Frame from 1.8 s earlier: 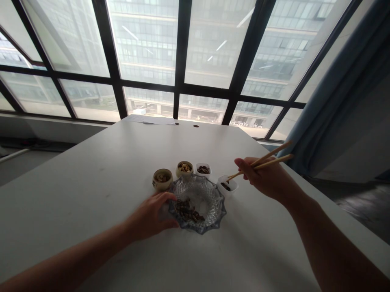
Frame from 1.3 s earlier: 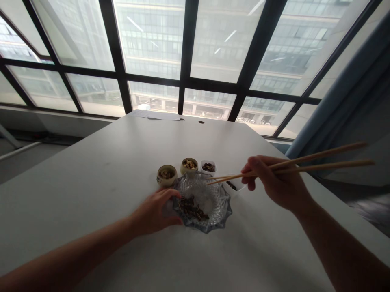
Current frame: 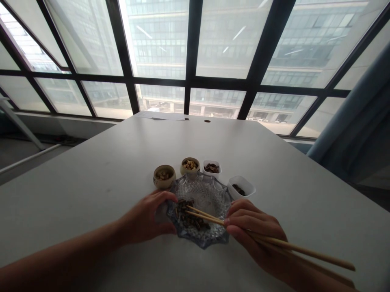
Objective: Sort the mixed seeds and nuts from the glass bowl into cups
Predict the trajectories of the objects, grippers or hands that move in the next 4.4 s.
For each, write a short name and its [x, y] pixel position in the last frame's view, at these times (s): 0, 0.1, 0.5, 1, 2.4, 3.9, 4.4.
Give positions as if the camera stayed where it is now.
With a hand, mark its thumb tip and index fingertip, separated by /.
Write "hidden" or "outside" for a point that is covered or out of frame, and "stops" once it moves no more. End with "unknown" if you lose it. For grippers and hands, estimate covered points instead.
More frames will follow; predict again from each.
pair of wooden chopsticks: [259, 237] [260, 237] [295, 208] [318, 174] [258, 209] [246, 221] [260, 188]
left hand: [176, 227]/[175, 203] [176, 227]/[175, 203] [175, 227]/[176, 202] [172, 223]/[174, 195] [159, 219]/[159, 221] [163, 212]/[160, 215] [163, 212]/[160, 216]
right hand: [228, 226]/[223, 231] [228, 226]/[224, 232] [258, 192]/[253, 202] [285, 166]/[285, 186] [250, 198]/[235, 207] [224, 214]/[223, 221] [252, 177]/[241, 183]

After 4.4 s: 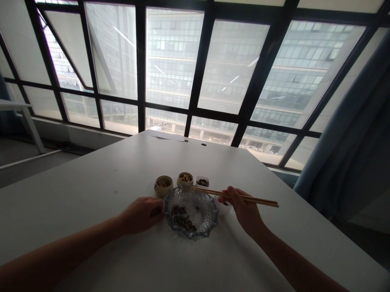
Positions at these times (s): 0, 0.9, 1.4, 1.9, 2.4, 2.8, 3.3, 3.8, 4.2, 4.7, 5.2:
pair of wooden chopsticks: [234, 196] [228, 215] [228, 205] [248, 202] [243, 205] [237, 207] [238, 207] [235, 208] [244, 191] [267, 190] [224, 213]
small dark seed: hidden hidden [197, 208] [197, 208] [197, 208] [197, 208] [197, 208] [198, 207] [194, 194] hidden hidden
right hand: [228, 186]/[222, 193] [212, 206]/[211, 220] [221, 195]/[216, 208] [231, 188]/[227, 194] [224, 199]/[225, 213] [219, 202]/[222, 215] [220, 201]/[223, 215] [218, 203]/[221, 217] [238, 181]/[230, 191] [250, 182]/[250, 196] [212, 205]/[208, 218]

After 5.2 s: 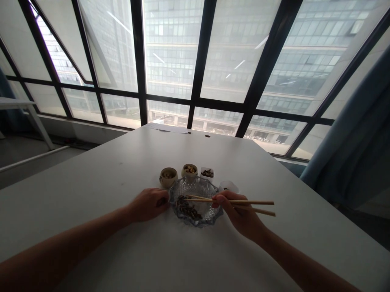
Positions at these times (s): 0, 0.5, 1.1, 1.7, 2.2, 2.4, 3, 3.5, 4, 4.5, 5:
pair of wooden chopsticks: [230, 203] [229, 197] [287, 181] [236, 201] [229, 203] [226, 204] [254, 180] [280, 179] [226, 202] [235, 192] [272, 198]
right hand: [217, 195]/[214, 207] [224, 188]/[216, 197] [258, 171]/[255, 185] [220, 192]/[219, 205] [215, 197]/[214, 207] [213, 199]/[210, 205] [248, 173]/[238, 179] [254, 171]/[249, 183] [211, 195]/[208, 206] [234, 184]/[226, 190] [259, 180]/[253, 192]

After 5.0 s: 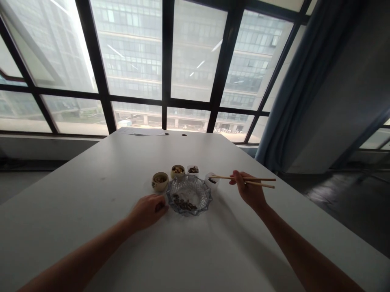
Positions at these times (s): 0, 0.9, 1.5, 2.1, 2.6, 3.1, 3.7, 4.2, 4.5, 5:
pair of wooden chopsticks: [244, 179] [209, 181] [227, 161] [225, 165] [211, 180] [210, 171] [226, 166] [212, 184] [211, 184] [215, 166]
right hand: [235, 169]/[231, 178] [198, 177]/[198, 189] [225, 153]/[222, 160] [214, 160]/[210, 168] [199, 177]/[198, 187] [208, 162]/[204, 173] [215, 160]/[213, 166] [200, 183]/[201, 192] [199, 182]/[201, 192] [214, 157]/[211, 167]

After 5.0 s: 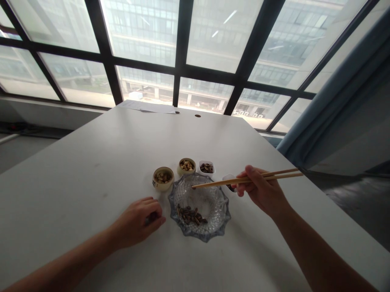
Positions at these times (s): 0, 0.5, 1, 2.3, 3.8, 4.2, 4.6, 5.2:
pair of wooden chopsticks: [247, 180] [295, 177] [247, 205] [246, 193] [241, 200] [240, 196] [236, 195] [255, 185]
small dark seed: hidden hidden hidden [189, 201] [189, 200] [189, 195] [187, 191] [196, 184]
right hand: [249, 166]/[237, 176] [271, 167]/[269, 182] [223, 201]/[225, 214] [229, 185]/[230, 203] [221, 195]/[223, 210] [223, 190]/[223, 206] [220, 189]/[220, 202] [244, 175]/[235, 187]

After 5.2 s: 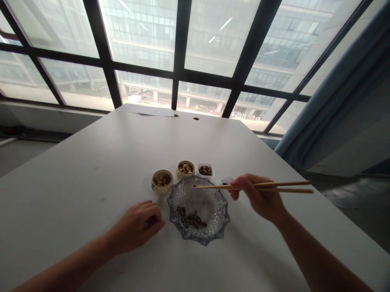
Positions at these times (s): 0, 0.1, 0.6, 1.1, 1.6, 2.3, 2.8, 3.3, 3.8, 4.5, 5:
pair of wooden chopsticks: [253, 187] [290, 178] [299, 177] [298, 182] [246, 206] [244, 204] [262, 178] [315, 177] [293, 172] [286, 169] [272, 184]
small dark seed: [195, 187] [213, 178] [235, 181] hidden hidden hidden hidden hidden hidden hidden hidden
small dark seed: hidden hidden hidden hidden hidden hidden [200, 178] [233, 174] hidden hidden hidden
right hand: [242, 178]/[234, 189] [265, 168]/[254, 178] [268, 165]/[266, 181] [268, 168]/[259, 184] [223, 201]/[229, 220] [227, 192]/[226, 208] [260, 164]/[248, 177] [281, 158]/[271, 172] [267, 161]/[265, 177] [267, 156]/[266, 172] [254, 171]/[248, 186]

